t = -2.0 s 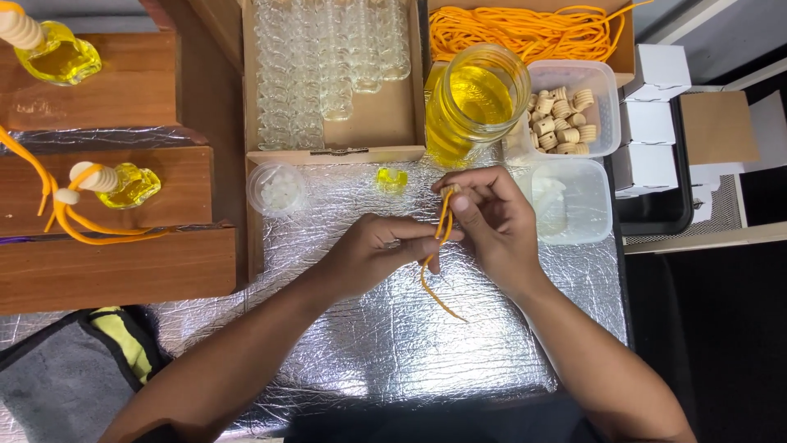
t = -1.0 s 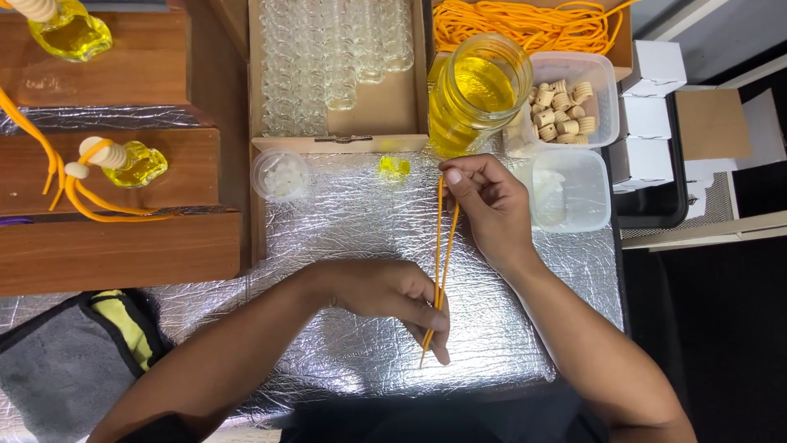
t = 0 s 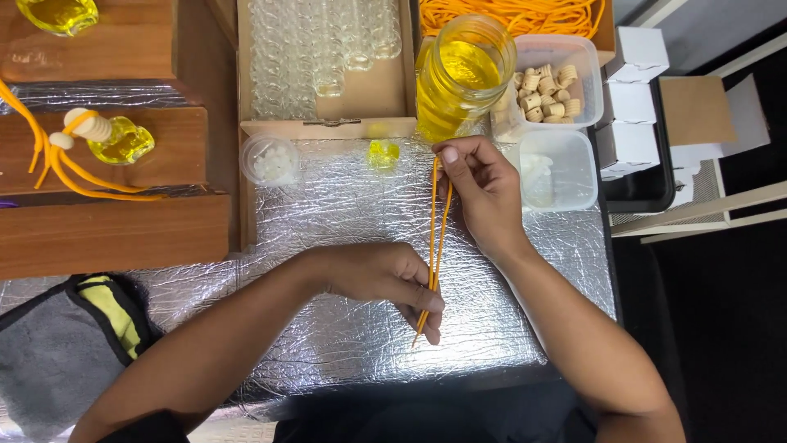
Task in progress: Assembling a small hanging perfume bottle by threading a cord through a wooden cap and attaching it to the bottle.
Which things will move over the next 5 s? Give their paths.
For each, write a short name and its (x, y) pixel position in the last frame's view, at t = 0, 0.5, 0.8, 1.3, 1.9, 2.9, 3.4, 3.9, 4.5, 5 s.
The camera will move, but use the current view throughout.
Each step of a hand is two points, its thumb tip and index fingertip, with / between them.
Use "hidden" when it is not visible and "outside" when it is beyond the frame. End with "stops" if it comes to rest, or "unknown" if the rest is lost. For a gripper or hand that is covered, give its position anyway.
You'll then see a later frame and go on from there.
orange cord: (433, 228) (437, 234) (435, 230) (400, 223) (409, 239) (402, 248) stops
wooden bottle cap: (443, 161) (439, 164) (437, 163) (427, 178) (423, 193) stops
left hand: (446, 307)/(439, 329) (455, 309)/(450, 327) (451, 308)/(445, 324) (443, 289)/(438, 297) (378, 365)/(361, 352) (406, 200)/(412, 192) (406, 201)/(410, 191) (404, 199)/(415, 187) stops
right hand: (449, 149)/(437, 147) (447, 151)/(435, 150) (442, 154)/(431, 155) (430, 169)/(425, 174) (425, 187)/(418, 188) (418, 184)/(420, 193) stops

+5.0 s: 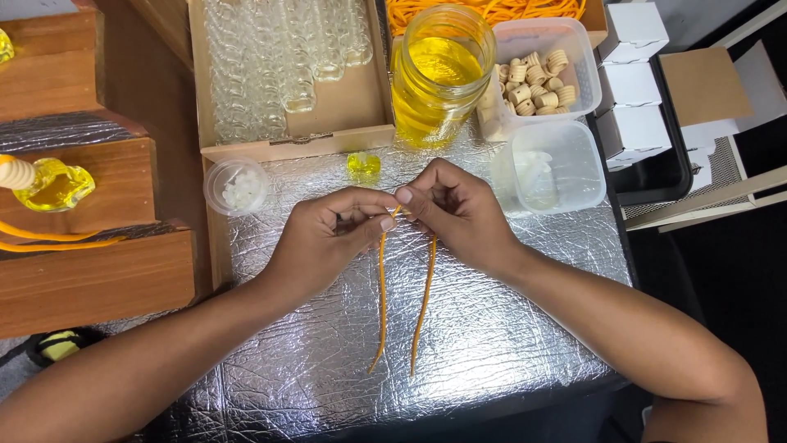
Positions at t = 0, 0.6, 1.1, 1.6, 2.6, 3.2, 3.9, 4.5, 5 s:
orange cord: (382, 271) (374, 267) (368, 266) (377, 264) (412, 248) (411, 246) (413, 259) (413, 268) (409, 277)
wooden bottle cap: (402, 210) (401, 218) (404, 214) (407, 212) (417, 182) (416, 181) (418, 179) (415, 188) (406, 196)
small glass bottle of yellow perfume: (363, 166) (363, 166) (363, 166) (363, 166) (363, 166) (363, 166) (363, 166) (364, 169) (393, 237)
left hand: (384, 222)/(397, 202) (374, 209)/(391, 202) (354, 192)/(377, 205) (389, 218)/(399, 230) (417, 321)/(410, 304) (413, 344)/(409, 336) (364, 210)/(375, 196) (365, 222)/(389, 181) (387, 265)/(419, 250)
right hand: (405, 196)/(407, 202) (398, 204)/(401, 202) (399, 213)/(394, 187) (405, 204)/(407, 194) (415, 159)/(422, 173) (417, 157)/(423, 169) (422, 163)/(432, 173) (416, 171)/(429, 182) (407, 181)/(419, 188)

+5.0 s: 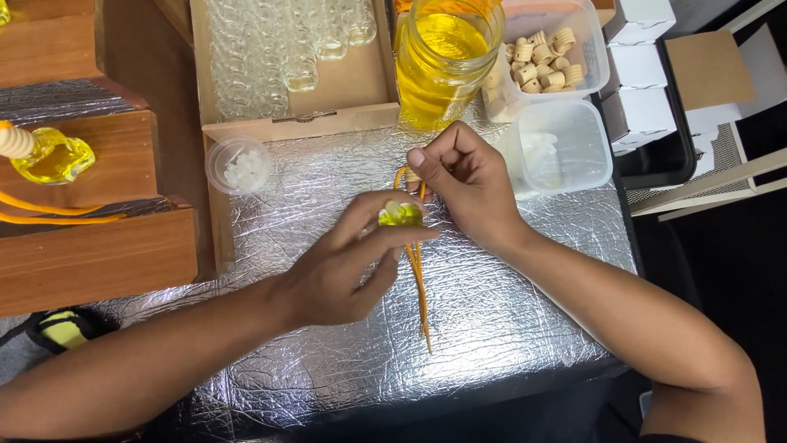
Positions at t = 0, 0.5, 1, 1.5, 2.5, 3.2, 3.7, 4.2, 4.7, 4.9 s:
orange cord: (416, 256) (418, 234) (416, 236) (416, 227) (413, 223) (414, 229) (411, 232) (411, 234) (417, 239) (415, 239)
small glass bottle of yellow perfume: (400, 215) (383, 184) (399, 204) (391, 192) (400, 191) (392, 189) (385, 195) (389, 206) stops
left hand: (394, 243)/(427, 228) (387, 215)/(403, 210) (397, 224)/(403, 190) (378, 208)/(387, 176) (394, 211)/(390, 179) (381, 189)/(384, 182) (401, 215)/(393, 184) (384, 192)/(390, 186) (388, 194)/(409, 190) (384, 194)/(409, 189)
right hand: (414, 158)/(426, 166) (414, 166)/(427, 164) (409, 169)/(419, 165) (414, 167)/(423, 163) (412, 172)/(425, 164) (405, 173)/(419, 167) (403, 177)/(412, 174) (405, 178)/(410, 176) (407, 175)/(414, 174) (405, 174)/(411, 168)

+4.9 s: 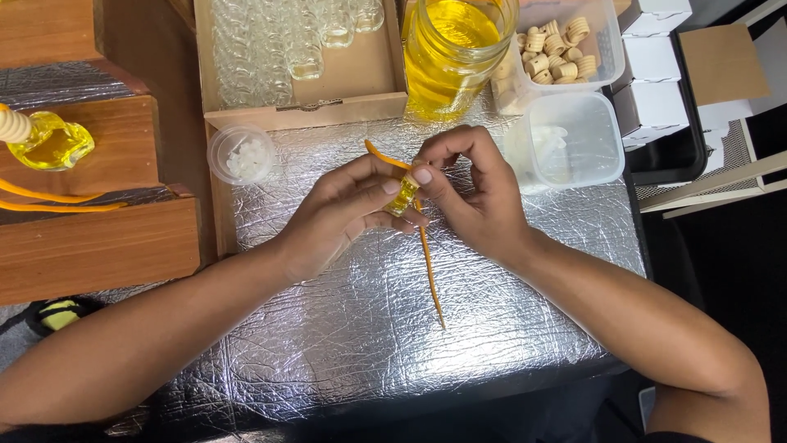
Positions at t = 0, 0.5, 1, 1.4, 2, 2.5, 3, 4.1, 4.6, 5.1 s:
orange cord: (423, 234) (430, 234) (437, 237) (435, 240) (440, 239) (440, 240) (440, 242) (439, 241) (438, 243) (445, 248)
wooden bottle cap: (418, 169) (423, 168) (419, 173) (418, 181) (428, 173) (423, 175) (426, 175) (423, 175) (427, 176) (430, 181)
left hand: (393, 187)/(417, 183) (397, 186)/(419, 178) (407, 202)/(404, 182) (409, 212)/(394, 186) (397, 195)/(427, 186) (417, 221)/(415, 183) (402, 201)/(422, 190) (410, 206)/(414, 191) (408, 204)/(421, 197) (405, 209)/(419, 206)
right hand: (414, 167)/(420, 160) (410, 174)/(411, 162) (408, 183)/(407, 169) (405, 195)/(412, 180) (414, 185)/(418, 173) (408, 187)/(412, 171) (403, 186)/(406, 172) (397, 189)/(400, 176) (411, 183)/(419, 180) (413, 180)/(442, 206)

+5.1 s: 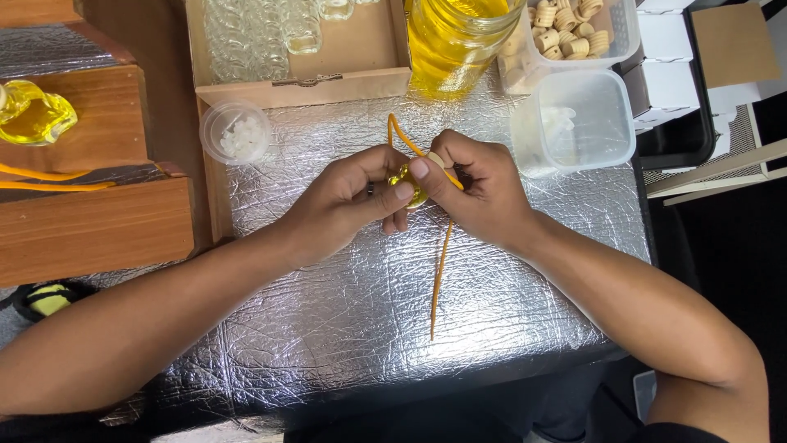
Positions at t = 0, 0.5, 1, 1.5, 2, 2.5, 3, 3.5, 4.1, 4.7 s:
orange cord: (449, 231) (458, 237) (453, 235) (451, 237) (455, 238) (452, 238) (454, 239) (454, 244) (452, 244) (450, 250)
wooden bottle cap: (434, 161) (439, 170) (439, 167) (438, 167) (440, 173) (438, 170) (440, 181) (441, 187) (445, 190) (449, 201)
small glass bottle of yellow perfume: (409, 187) (411, 194) (410, 192) (411, 192) (411, 198) (410, 198) (410, 204) (407, 202) (417, 217) (416, 223)
left hand: (408, 190)/(422, 188) (414, 195)/(426, 193) (413, 192)/(426, 192) (412, 195)/(423, 194) (408, 203)/(419, 195) (408, 201)/(419, 193) (410, 207)/(419, 198) (410, 216)/(414, 200) (402, 194)/(419, 207) (403, 196)/(420, 225)
right hand: (416, 160)/(446, 188) (415, 165)/(459, 195) (415, 161)/(449, 191) (414, 160)/(447, 189) (410, 167)/(458, 196) (410, 164)/(446, 195) (408, 172)/(455, 200) (410, 177)/(458, 206) (415, 173)/(455, 208) (414, 189)/(453, 214)

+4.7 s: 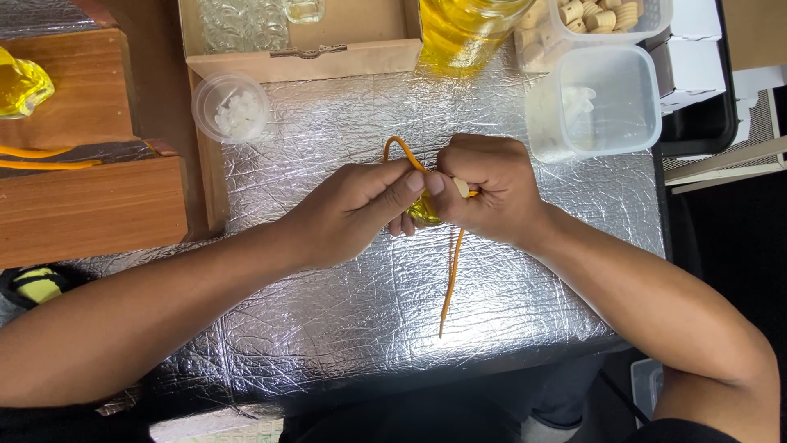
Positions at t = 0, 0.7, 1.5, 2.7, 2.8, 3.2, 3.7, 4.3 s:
orange cord: (460, 239) (460, 237) (455, 252) (454, 250) (454, 250) (458, 240) (459, 227) (451, 186)
wooden bottle cap: (460, 186) (466, 186) hidden (478, 208) (478, 207) (477, 197) (454, 170) (437, 175)
small glass bottle of yellow perfume: (424, 209) (430, 205) (434, 224) (437, 211) (438, 210) (438, 206) (421, 190) hidden
left hand: (411, 180)/(428, 211) (415, 192)/(438, 198) (425, 209)/(440, 248) (430, 220)/(441, 216) (431, 219)/(439, 215) (432, 209)/(444, 199) (418, 177)/(445, 125) (400, 175)/(421, 181)
right hand: (423, 173)/(463, 200) (429, 172)/(472, 202) (444, 187)/(459, 217) (448, 186)/(464, 212) (448, 185)/(465, 212) (445, 169)/(471, 207) (428, 153)/(470, 186) (411, 169)/(455, 188)

